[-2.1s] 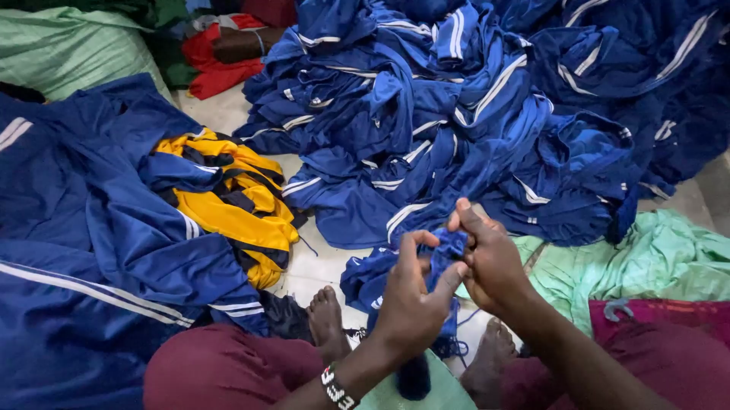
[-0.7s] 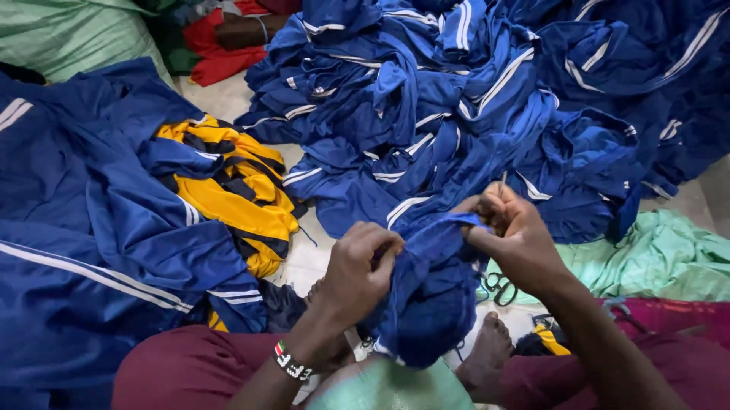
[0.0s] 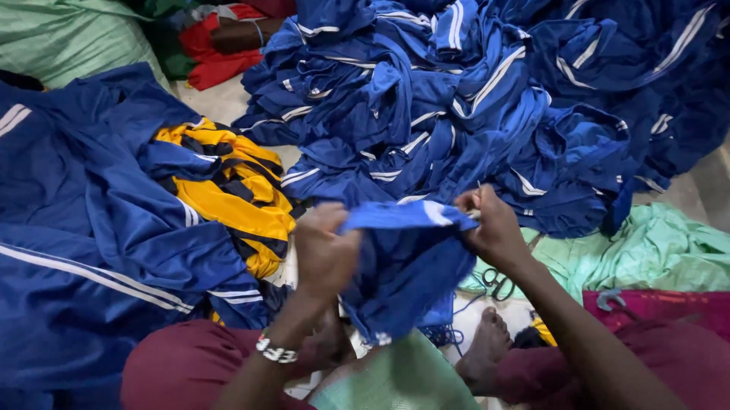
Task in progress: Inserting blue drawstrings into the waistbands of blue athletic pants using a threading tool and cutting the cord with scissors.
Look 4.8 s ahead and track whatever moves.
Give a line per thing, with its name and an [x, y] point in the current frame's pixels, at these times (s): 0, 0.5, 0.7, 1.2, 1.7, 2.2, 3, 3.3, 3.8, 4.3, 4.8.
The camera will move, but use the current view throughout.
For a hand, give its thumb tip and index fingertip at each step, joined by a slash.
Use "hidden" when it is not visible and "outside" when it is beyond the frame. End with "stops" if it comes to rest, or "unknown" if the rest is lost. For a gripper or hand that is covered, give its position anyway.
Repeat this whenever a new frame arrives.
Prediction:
blue athletic pants with white stripes: [405, 268] [385, 255] [396, 263] [404, 274] [411, 261] [410, 260] [402, 261] [401, 266] [420, 264] [420, 256] [415, 262]
black-handled scissors: [502, 278] [502, 278] [502, 278] [502, 278] [507, 229] [514, 246] [524, 261] [488, 271] [445, 327] [449, 297] [478, 264]
left hand: [352, 231]/[351, 237] [261, 217]/[263, 218] [286, 227]/[283, 229] [395, 226]/[395, 240] [418, 242]/[407, 256] [407, 225]/[407, 212] [371, 264]/[372, 276] [355, 262]/[351, 251] [346, 260]/[348, 225] [359, 257]/[345, 243] [362, 263]/[348, 237]
right hand: [465, 208]/[470, 209] [527, 272]/[556, 264] [551, 289]/[579, 285] [496, 262]/[508, 264] [484, 273]/[512, 276] [508, 274]/[521, 285] [496, 263]/[510, 289] [468, 288]/[469, 293] [458, 349]/[443, 347] [437, 323]/[439, 307] [470, 273]/[484, 276]

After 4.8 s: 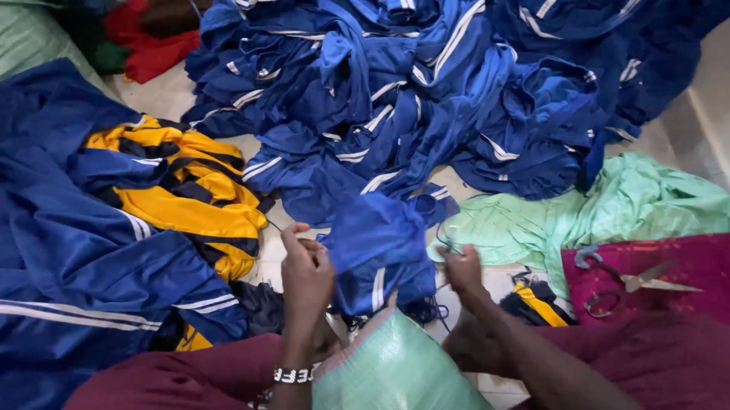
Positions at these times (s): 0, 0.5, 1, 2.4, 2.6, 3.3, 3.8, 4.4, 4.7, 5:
blue athletic pants with white stripes: [380, 251] [380, 244] [345, 254] hidden hidden hidden hidden hidden hidden hidden
black-handled scissors: [448, 244] [505, 242] stops
thin metal threading tool: hidden hidden hidden hidden hidden hidden hidden [426, 266] [414, 304] [413, 305]
tangled blue drawstring cord: [424, 310] [424, 310] [424, 310] [424, 310] [400, 289] [392, 294] [428, 310] [431, 316] [428, 322] [425, 322]
left hand: [323, 257]/[306, 230] [390, 293]/[391, 272] [411, 255]/[408, 238] unknown
right hand: [444, 251]/[459, 252] [481, 248]/[494, 258] [430, 215]/[418, 226] [426, 311]/[436, 316] [443, 269]/[451, 278] [440, 251]/[455, 253] [460, 236]/[450, 227] [428, 260]/[424, 249] [417, 267]/[411, 257] [416, 264]/[409, 258]

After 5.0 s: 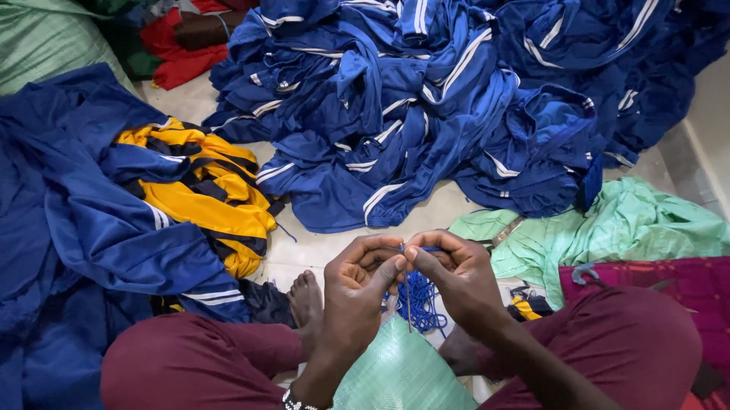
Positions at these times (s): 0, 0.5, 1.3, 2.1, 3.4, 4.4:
thin metal threading tool: [408, 294] [405, 291] [402, 300] [398, 281] [397, 271] [394, 272]
left hand: [404, 266]/[400, 242] [405, 266]/[402, 245] [404, 270]/[400, 250] [399, 265]/[401, 250] [403, 269]/[402, 253] [393, 265]/[395, 259]
right hand: [411, 256]/[406, 251] [412, 258]/[404, 256] [413, 260]/[404, 259] [413, 263]/[404, 259] [407, 267]/[402, 261] [404, 273]/[399, 259]

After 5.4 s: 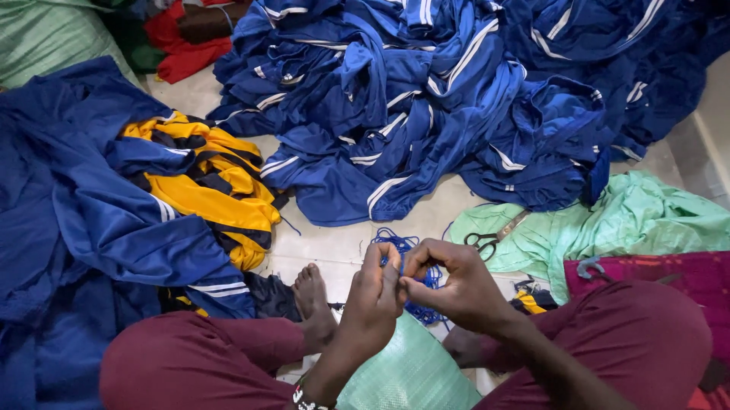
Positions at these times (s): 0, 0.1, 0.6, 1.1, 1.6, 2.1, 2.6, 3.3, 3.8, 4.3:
blue athletic pants with white stripes: [404, 188] [404, 188] [404, 188] [404, 188] [404, 188] [404, 188] [404, 188] [400, 193] [425, 164] [292, 154]
thin metal threading tool: hidden hidden hidden hidden hidden hidden hidden hidden [446, 195] [467, 159]
tangled blue drawstring cord: [420, 285] [419, 290] [410, 274] [418, 296] [414, 286] [405, 271] [410, 280] [403, 247] [429, 261] [435, 290]
left hand: [392, 263]/[400, 265] [397, 264]/[403, 258] [397, 273]/[403, 268] [410, 279]/[411, 266] [398, 273]/[398, 262] [390, 266]/[388, 256] [399, 280]/[404, 271] [388, 226]/[363, 213] [374, 183]/[370, 178] [140, 7]/outside
right hand: [404, 290]/[410, 282] [406, 283]/[411, 271] [447, 238]/[465, 215] [412, 263]/[408, 244] [407, 277]/[405, 259] [398, 282]/[396, 280] [402, 265]/[393, 230] [420, 235]/[448, 250] [451, 219]/[477, 224] [462, 190]/[496, 199]

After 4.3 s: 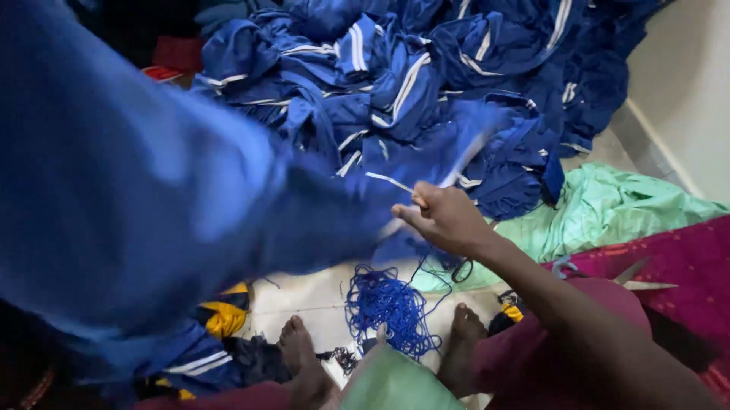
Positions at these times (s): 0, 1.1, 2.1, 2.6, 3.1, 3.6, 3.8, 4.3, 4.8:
blue athletic pants with white stripes: [240, 205] [352, 292] [333, 323] [250, 222] [298, 299] [334, 305] [340, 305] [325, 301] [322, 285]
thin metal threading tool: [394, 183] [374, 147] [354, 166] [458, 95] [329, 219] [341, 158] [371, 151] [362, 187] [382, 142]
tangled blue drawstring cord: [388, 307] [383, 363] [393, 359] [389, 349] [405, 350] [375, 354] [376, 353] [380, 351] [376, 344]
left hand: [72, 103]/[58, 86] [352, 274]/[342, 236] [350, 281]/[334, 229] [129, 132]/[68, 103] [245, 282]/[224, 259] [330, 279]/[338, 237] [335, 276]/[333, 224] [268, 274]/[278, 230] [232, 285]/[275, 245]
right hand: [395, 211]/[426, 214] [390, 198]/[387, 196] [369, 234]/[375, 219] [429, 149]/[438, 152] [344, 272]/[355, 251] [340, 210]/[369, 237] [366, 202]/[396, 210] [377, 254]/[404, 224] [379, 206]/[409, 199]

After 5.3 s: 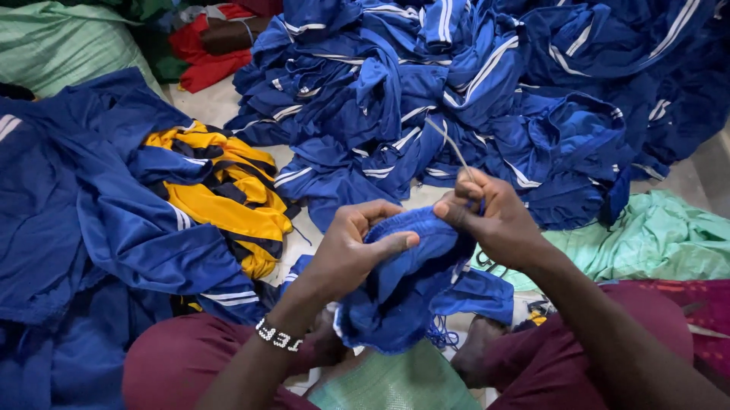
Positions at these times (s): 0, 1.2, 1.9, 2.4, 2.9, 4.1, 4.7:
blue athletic pants with white stripes: [405, 282] [428, 282] [434, 294] [408, 292] [367, 256] [373, 278] [371, 289]
black-handled scissors: [490, 261] [490, 261] [490, 261] [490, 261] [506, 247] [481, 275] [383, 238]
thin metal threading tool: [453, 146] [480, 141] [471, 139] hidden hidden hidden hidden
left hand: [416, 245]/[417, 228] [408, 256]/[401, 244] [442, 284]/[439, 271] [406, 285]/[409, 276] [334, 243]/[330, 241] [367, 241]/[371, 228] [367, 239]/[365, 222]
right hand: [435, 211]/[476, 207] [468, 210]/[505, 202] [444, 193]/[473, 203] [437, 199]/[440, 228] [487, 266]/[500, 277] [500, 300]/[508, 312] [392, 335]/[435, 291]

